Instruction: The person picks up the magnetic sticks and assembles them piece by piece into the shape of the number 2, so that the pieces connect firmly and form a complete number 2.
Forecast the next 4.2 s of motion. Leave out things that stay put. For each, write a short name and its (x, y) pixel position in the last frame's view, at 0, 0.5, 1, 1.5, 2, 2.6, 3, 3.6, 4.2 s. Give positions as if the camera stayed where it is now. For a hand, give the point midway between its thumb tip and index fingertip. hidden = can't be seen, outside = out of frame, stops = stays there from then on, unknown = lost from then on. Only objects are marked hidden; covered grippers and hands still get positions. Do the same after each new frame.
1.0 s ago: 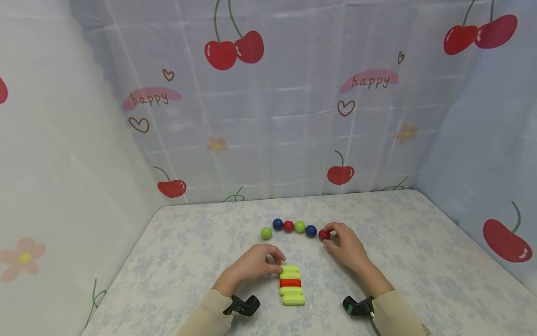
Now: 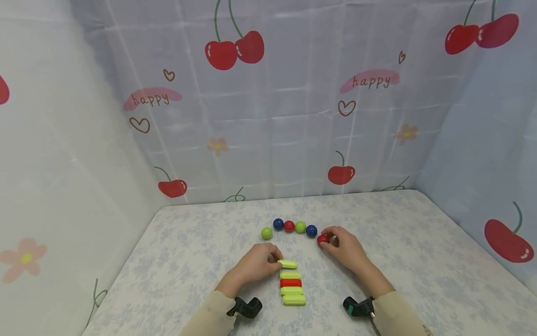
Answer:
red magnetic ball: (323, 240) (315, 247) (311, 247) stops
yellow-green magnetic stick: (288, 264) (289, 250) (292, 248) (295, 249) stops
left hand: (285, 265) (287, 251) (290, 249) (292, 249) (292, 249) (291, 248) (288, 243) (274, 229) (271, 230)
right hand: (323, 240) (315, 247) (312, 247) stops

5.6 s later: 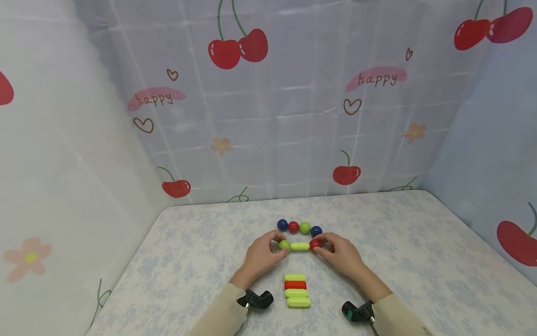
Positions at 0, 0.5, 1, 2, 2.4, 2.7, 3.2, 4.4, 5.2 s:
red magnetic ball: (315, 245) (315, 245) (315, 245) (310, 244) (307, 243) stops
yellow-green magnetic stick: (294, 277) (294, 277) (294, 277) (294, 277) (294, 277) (294, 277) (294, 277) (295, 274) (311, 249)
right hand: (316, 245) (316, 245) (316, 246) (317, 244) (317, 241) (315, 240) (302, 258) (299, 275) (315, 252)

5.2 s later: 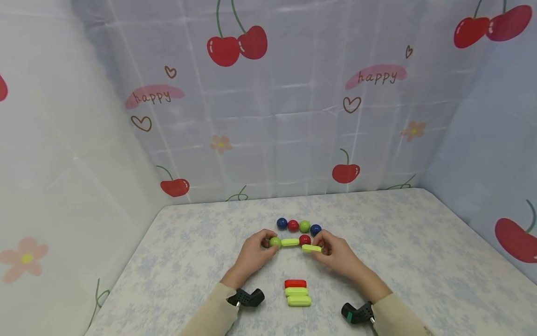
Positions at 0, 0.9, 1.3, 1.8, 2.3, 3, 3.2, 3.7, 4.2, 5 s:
right hand: (315, 251) (319, 248) (315, 250) (311, 252) (310, 253) (311, 253) (311, 253) (316, 240) (323, 232) (317, 234)

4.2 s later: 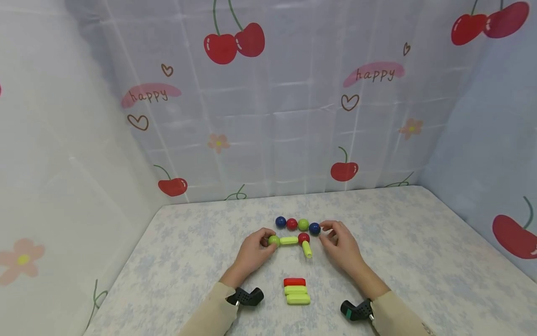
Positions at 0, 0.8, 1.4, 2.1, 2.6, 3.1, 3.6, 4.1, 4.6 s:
blue magnetic ball: (315, 229) (314, 229) (316, 238) (317, 240) (321, 245) (321, 259) (315, 260) (313, 261) (310, 263)
right hand: (322, 231) (316, 233) (318, 236) (317, 238) (320, 243) (322, 255) (317, 258) (315, 259) (312, 260)

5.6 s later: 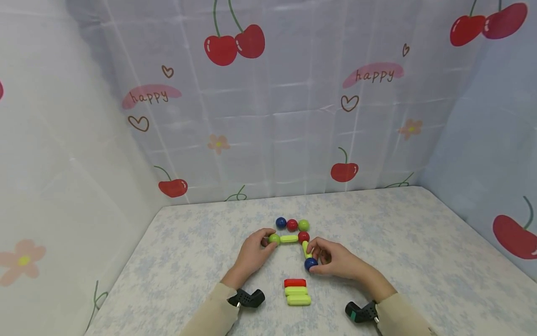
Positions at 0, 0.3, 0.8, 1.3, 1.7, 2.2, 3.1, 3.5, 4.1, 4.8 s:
red magnetic stick: (295, 283) (295, 283) (295, 283) (295, 283) (295, 283) (295, 280) (289, 264) stops
left hand: (279, 238) (279, 237) (276, 235) (282, 248) (294, 273) (294, 278) (290, 264) stops

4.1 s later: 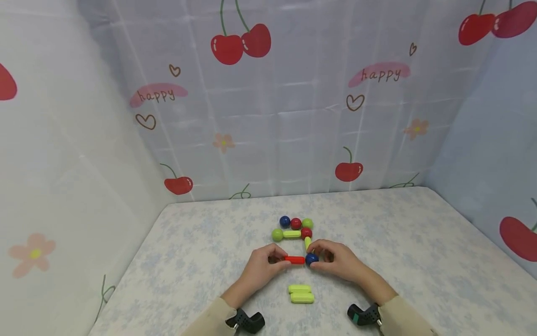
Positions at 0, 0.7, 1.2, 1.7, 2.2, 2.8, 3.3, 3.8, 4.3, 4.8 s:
blue magnetic ball: (284, 222) (284, 222) (284, 222) (284, 222) (284, 222) (284, 222) (285, 222) (285, 222) (281, 220) (268, 216)
left hand: (292, 261) (292, 259) (292, 261) (290, 256) (281, 238) (282, 214) (288, 218) (288, 219) (284, 217) (270, 213)

